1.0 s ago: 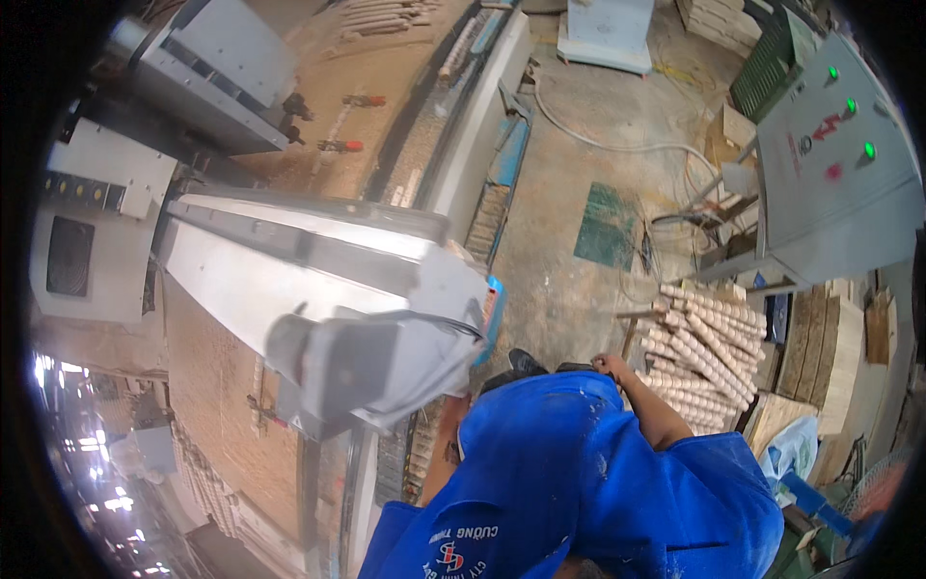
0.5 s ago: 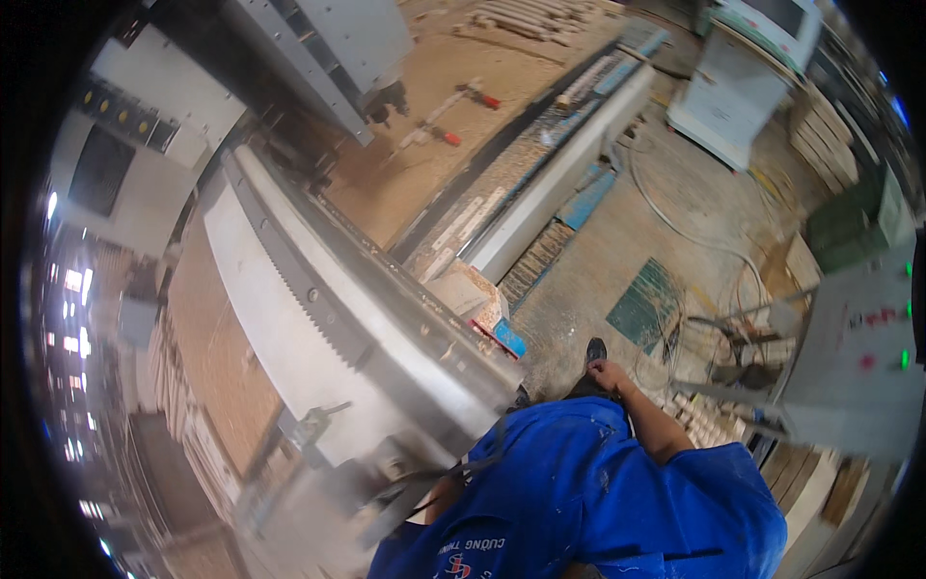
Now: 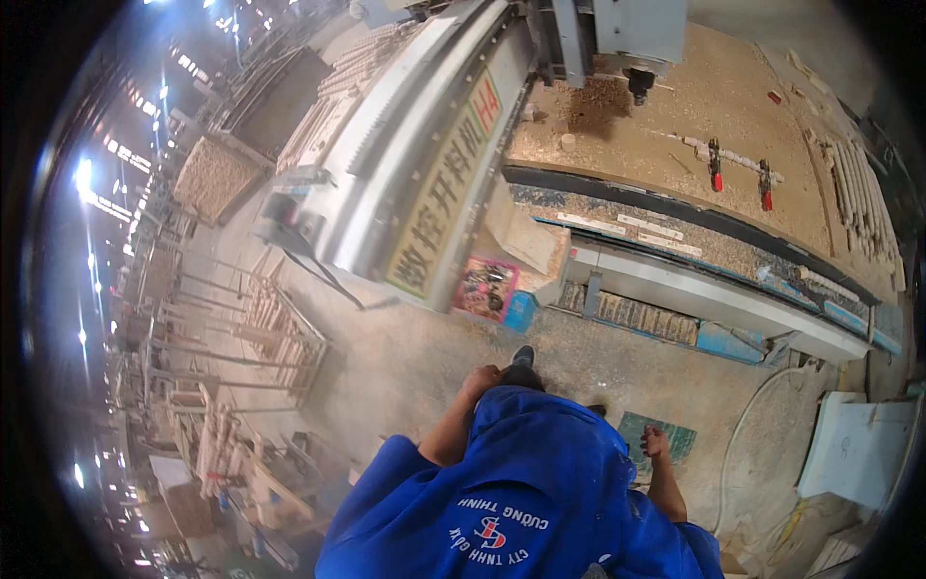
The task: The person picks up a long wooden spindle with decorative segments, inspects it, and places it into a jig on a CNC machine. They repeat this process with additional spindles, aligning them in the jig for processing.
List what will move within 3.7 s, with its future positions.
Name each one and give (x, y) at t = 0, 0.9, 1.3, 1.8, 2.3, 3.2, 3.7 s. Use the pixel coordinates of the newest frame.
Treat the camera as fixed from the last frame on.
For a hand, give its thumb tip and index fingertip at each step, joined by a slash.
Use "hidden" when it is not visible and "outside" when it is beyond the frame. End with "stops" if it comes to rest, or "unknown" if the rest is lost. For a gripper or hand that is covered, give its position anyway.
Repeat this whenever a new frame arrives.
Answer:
segmented wooden spindle: (728, 155) (728, 155) (728, 155) (721, 166) (865, 236) (891, 313) hidden
left hand: (508, 370)/(505, 370) (707, 199)/(699, 197) (772, 166)/(773, 174) (739, 168)/(732, 158) (866, 236)/(863, 219) (830, 303)/(825, 295) (852, 221)/(845, 216)
right hand: (640, 418)/(636, 422) (692, 388)/(686, 385) (774, 284)/(770, 279) (781, 195)/(774, 198) (864, 245)/(854, 235) (879, 328)/(888, 324) (871, 316)/(869, 319)

